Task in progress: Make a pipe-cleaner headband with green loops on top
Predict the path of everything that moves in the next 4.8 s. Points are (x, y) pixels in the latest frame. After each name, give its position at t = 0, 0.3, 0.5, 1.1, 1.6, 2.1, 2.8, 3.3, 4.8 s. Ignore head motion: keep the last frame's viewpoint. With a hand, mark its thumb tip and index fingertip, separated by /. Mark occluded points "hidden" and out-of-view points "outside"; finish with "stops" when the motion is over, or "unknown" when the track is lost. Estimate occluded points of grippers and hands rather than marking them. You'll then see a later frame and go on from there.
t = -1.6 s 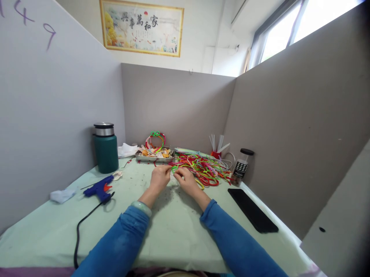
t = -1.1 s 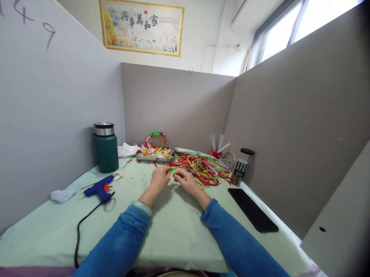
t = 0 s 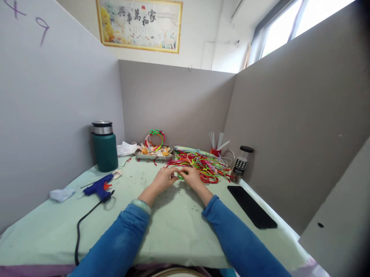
pipe-cleaner headband with green loops: (180, 175) (180, 171) (177, 166) (176, 167) (177, 167) (176, 167) (175, 169) (178, 173) (179, 168)
left hand: (177, 178)/(180, 173) (176, 173)/(178, 174) (173, 169)/(175, 168) (172, 169)/(174, 168) (172, 171)/(175, 168) (171, 170)/(174, 169) (172, 173)/(176, 173) (175, 175)/(176, 175) (173, 170)/(175, 170)
right hand: (180, 173)/(178, 174) (181, 169)/(179, 169) (182, 167)/(179, 166) (177, 174)/(176, 169) (175, 176)/(174, 177) (176, 172)/(175, 173) (178, 171)/(176, 171) (179, 171)/(177, 172) (186, 164)/(183, 162)

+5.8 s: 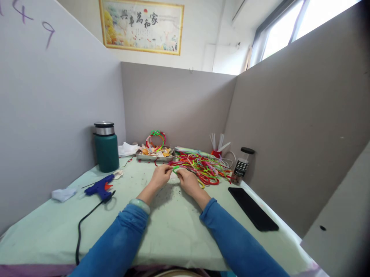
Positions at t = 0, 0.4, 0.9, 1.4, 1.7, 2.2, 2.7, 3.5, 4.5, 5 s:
pipe-cleaner headband with green loops: (177, 168) (177, 169) (176, 171) (180, 178) (180, 176) (177, 167) (177, 169) (176, 171) (179, 174) (179, 169)
left hand: (171, 170)/(174, 169) (171, 171)/(174, 171) (172, 174)/(175, 175) (175, 179)/(177, 181) (176, 179)/(180, 176) (172, 169)/(173, 169) (174, 171)/(175, 173) (172, 173)/(174, 175) (175, 177)/(179, 175) (173, 171)/(176, 169)
right hand: (178, 175)/(175, 174) (179, 177)/(178, 179) (180, 171)/(178, 172) (180, 174)/(179, 178) (180, 173)/(179, 176) (188, 164)/(185, 170) (176, 178)/(174, 179) (177, 175)/(176, 176) (180, 172)/(182, 173) (189, 164)/(187, 167)

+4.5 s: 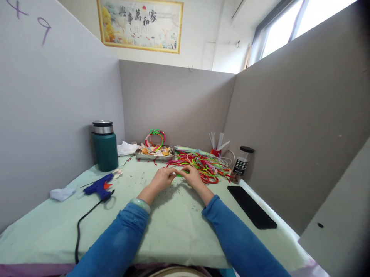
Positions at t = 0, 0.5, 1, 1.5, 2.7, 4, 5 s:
pipe-cleaner headband with green loops: (179, 173) (178, 167) (177, 167) (177, 167) (178, 173) (178, 170) (175, 165)
left hand: (174, 176)/(178, 174) (173, 170)/(175, 168) (172, 169)/(174, 168) (172, 169)/(173, 169) (175, 177)/(175, 182) (173, 171)/(176, 171) (170, 167)/(172, 167)
right hand: (179, 171)/(181, 172) (188, 163)/(186, 166) (175, 175)/(174, 176) (177, 173)/(176, 176) (178, 171)/(177, 172) (177, 175)/(177, 176) (179, 171)/(178, 170)

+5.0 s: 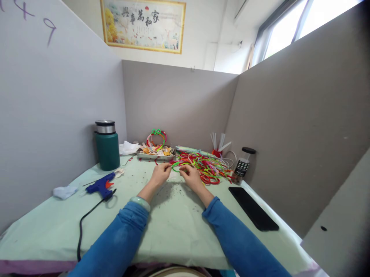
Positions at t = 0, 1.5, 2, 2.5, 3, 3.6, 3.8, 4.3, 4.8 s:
pipe-cleaner headband with green loops: (176, 165) (179, 170) (183, 176) (182, 173) (177, 164) (177, 167) (177, 169) (180, 173) (178, 166)
left hand: (171, 167)/(174, 167) (175, 174)/(176, 178) (178, 178)/(179, 181) (178, 173)/(180, 173) (173, 167)/(173, 170) (172, 168)/(175, 169) (173, 171)/(175, 173) (175, 176)/(179, 175) (173, 168)/(176, 165)
right hand: (181, 171)/(179, 170) (183, 166)/(179, 166) (182, 171)/(181, 174) (185, 167)/(184, 164) (175, 173)/(173, 171) (178, 171)/(175, 173) (179, 170)/(177, 171) (181, 171)/(179, 173) (184, 166)/(183, 170)

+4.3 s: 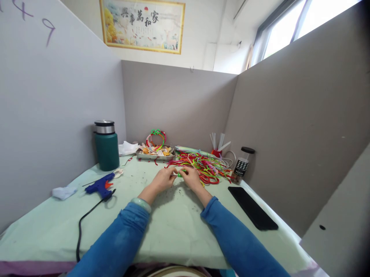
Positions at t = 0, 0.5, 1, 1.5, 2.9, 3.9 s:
left hand: (175, 176)/(178, 175) (173, 169)/(175, 165) (173, 169)/(174, 171) stops

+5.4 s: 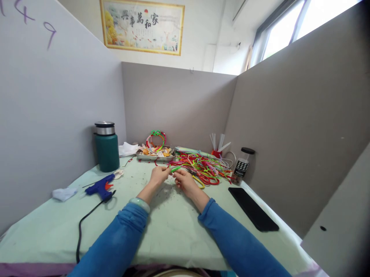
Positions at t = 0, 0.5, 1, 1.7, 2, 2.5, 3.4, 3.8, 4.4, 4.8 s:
left hand: (169, 170)/(170, 176) (172, 167)/(173, 166) (173, 170)/(176, 168) (173, 171)/(175, 174) (173, 172)/(174, 177) (172, 175)/(175, 179) (176, 172)/(173, 181) (175, 172)/(177, 168) (176, 170)/(179, 168) (176, 171)/(176, 169)
right hand: (174, 174)/(173, 175) (176, 171)/(176, 171) (178, 171)/(180, 170) (175, 175)/(175, 178) (178, 174)/(177, 177) (176, 173)/(176, 178) (178, 170)/(179, 176) (181, 168)/(182, 172) stops

